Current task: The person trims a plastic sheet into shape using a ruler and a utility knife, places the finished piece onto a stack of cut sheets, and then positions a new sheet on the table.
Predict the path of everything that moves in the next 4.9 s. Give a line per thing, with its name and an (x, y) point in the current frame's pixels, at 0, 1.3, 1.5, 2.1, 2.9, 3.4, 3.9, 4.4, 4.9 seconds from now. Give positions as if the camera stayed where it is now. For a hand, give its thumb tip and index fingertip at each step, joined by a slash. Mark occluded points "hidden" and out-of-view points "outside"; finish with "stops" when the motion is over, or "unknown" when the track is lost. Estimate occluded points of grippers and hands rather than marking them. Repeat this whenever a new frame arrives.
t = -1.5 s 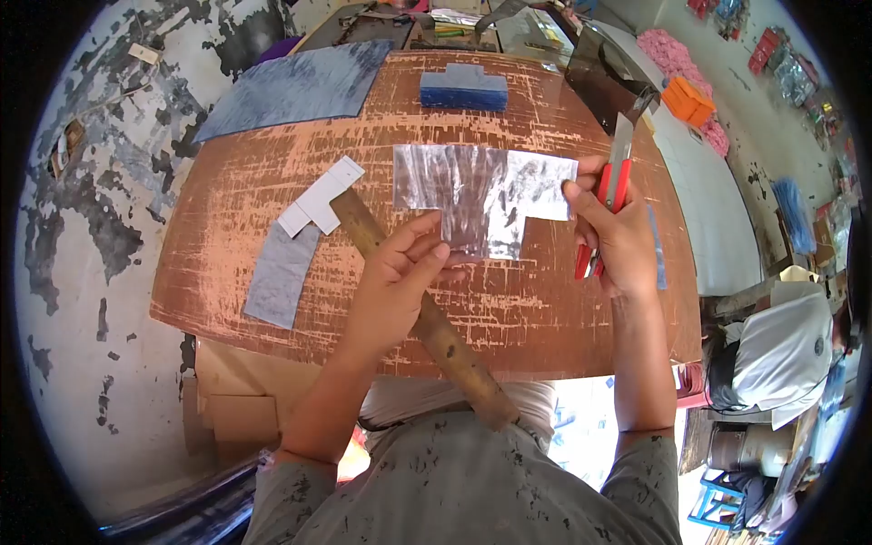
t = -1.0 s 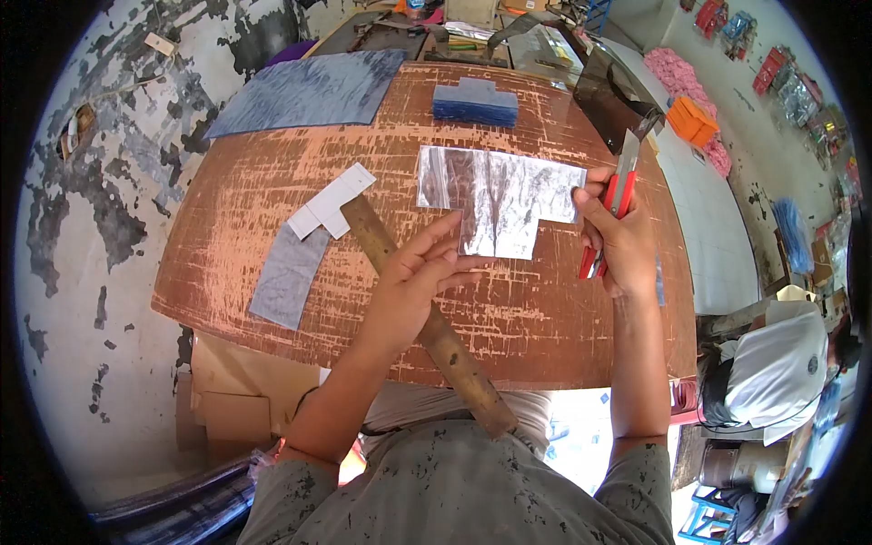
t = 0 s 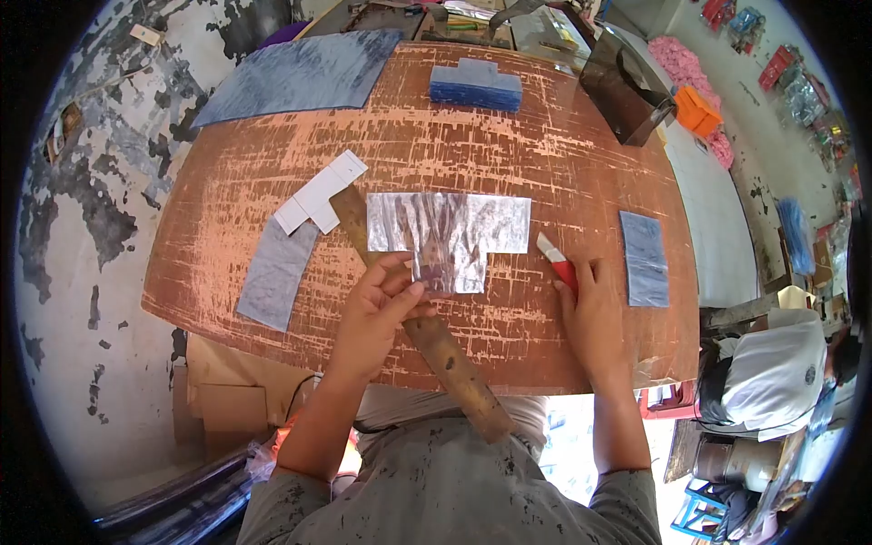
T-shaped clear plastic sheet: (448, 236) (469, 253) (476, 251) (493, 261) (479, 279) (483, 288) (488, 285) (490, 176) (474, 100)
left hand: (416, 285)/(412, 254) (441, 306)/(435, 271) (443, 306)/(439, 269) (442, 303)/(453, 279) (402, 283)/(407, 258) (406, 291)/(412, 268) (389, 296)/(397, 279) (351, 266)/(341, 213) (442, 133)/(451, 86)
right hand: (564, 285)/(574, 263) (540, 304)/(541, 303) (554, 292)/(559, 272) (562, 277)/(560, 255) (546, 284)/(541, 271) (550, 288)/(544, 276) (555, 282)/(549, 269) (554, 162)/(548, 148) (531, 120)/(527, 100)

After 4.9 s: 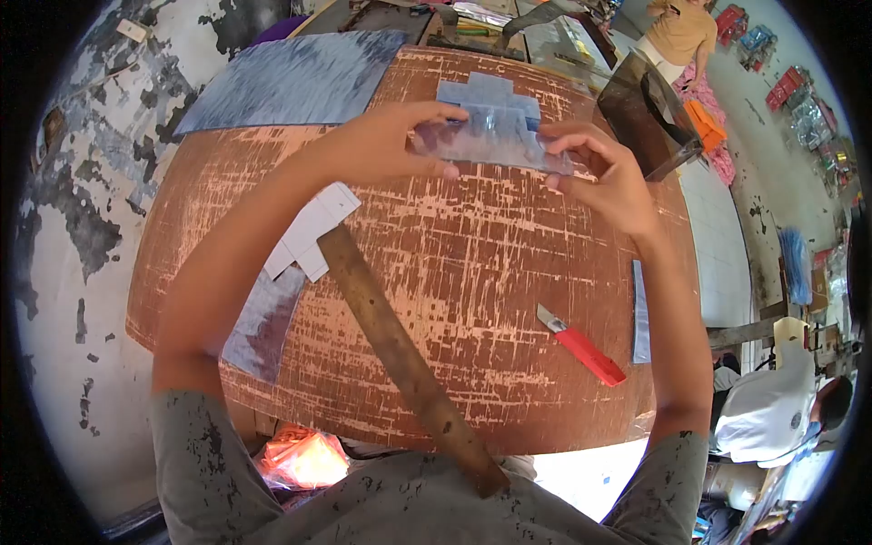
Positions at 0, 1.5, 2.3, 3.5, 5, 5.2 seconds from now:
T-shaped clear plastic sheet: (492, 139) (489, 95) stops
left hand: (451, 179)/(463, 116) (462, 110)/(448, 67) (463, 55)/(454, 71) (458, 110)/(467, 93) (446, 115)/(466, 91) (442, 117)/(465, 93)
right hand: (557, 169)/(555, 145) (524, 124)/(532, 93) (536, 92)/(532, 112) (533, 127)/(527, 111) (527, 129)/(527, 109) (525, 130)/(527, 110)

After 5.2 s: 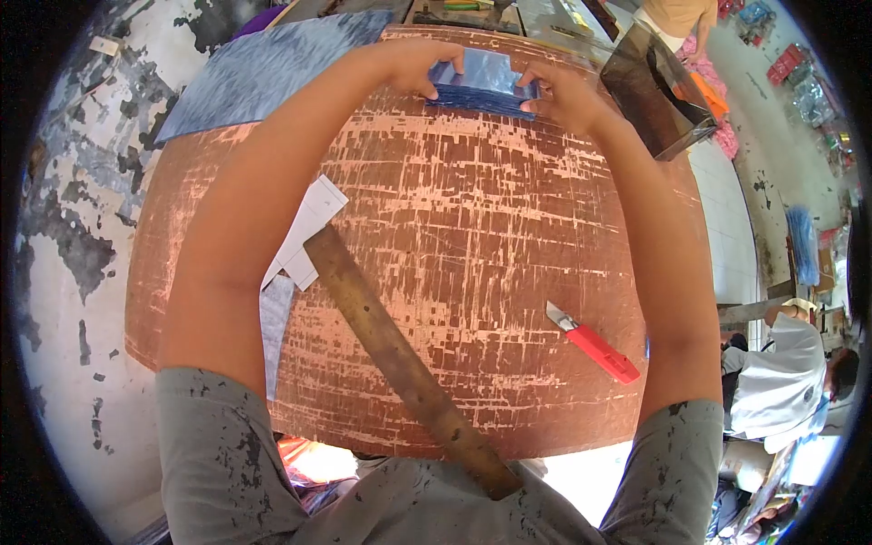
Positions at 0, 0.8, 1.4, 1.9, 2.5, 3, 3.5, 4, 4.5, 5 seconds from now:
brown metal ruler: (398, 365) (398, 365) (398, 365) (398, 365) (398, 365) (398, 365) (398, 365) (398, 365) (414, 371) (375, 357)
rectangular clear plastic sheet: (275, 327) (275, 327) (275, 327) (275, 327) (275, 327) (275, 327) (256, 328) (240, 335) (250, 323) (414, 339)
left hand: (432, 99)/(457, 71) (436, 104)/(454, 76) (444, 92)/(460, 76) (442, 91)/(456, 73) (438, 100)/(449, 74) (254, 357)/(253, 359) (242, 367)/(215, 343) (233, 368)/(190, 332) (214, 382)/(196, 351) (372, 387)/(349, 330)
right hand: (525, 108)/(526, 86) (521, 107)/(520, 85) (526, 110)/(517, 80) (523, 110)/(522, 84) (530, 117)/(526, 85) (635, 398)/(631, 384) (610, 398)/(627, 371) (602, 396)/(621, 368) (492, 492)/(506, 468) (455, 507)/(463, 474)

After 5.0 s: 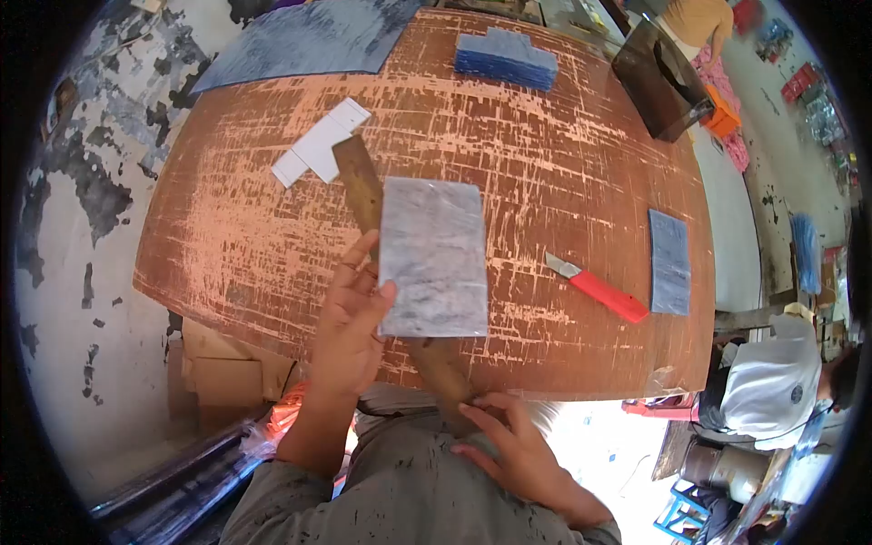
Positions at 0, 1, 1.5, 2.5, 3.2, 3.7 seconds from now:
rectangular clear plastic sheet: (433, 258) (497, 324) (498, 313) (498, 307) (508, 305) (509, 302)
left hand: (392, 284)/(375, 236) (457, 342)/(453, 287) (442, 354)/(446, 298) (446, 351)/(437, 275) (436, 348)/(448, 284) (437, 346)/(451, 295)
right hand: (459, 447)/(470, 406) (523, 368)/(548, 333) (526, 358)/(557, 320) (559, 335)/(563, 312) (579, 335)/(580, 313) (613, 345)/(617, 326)

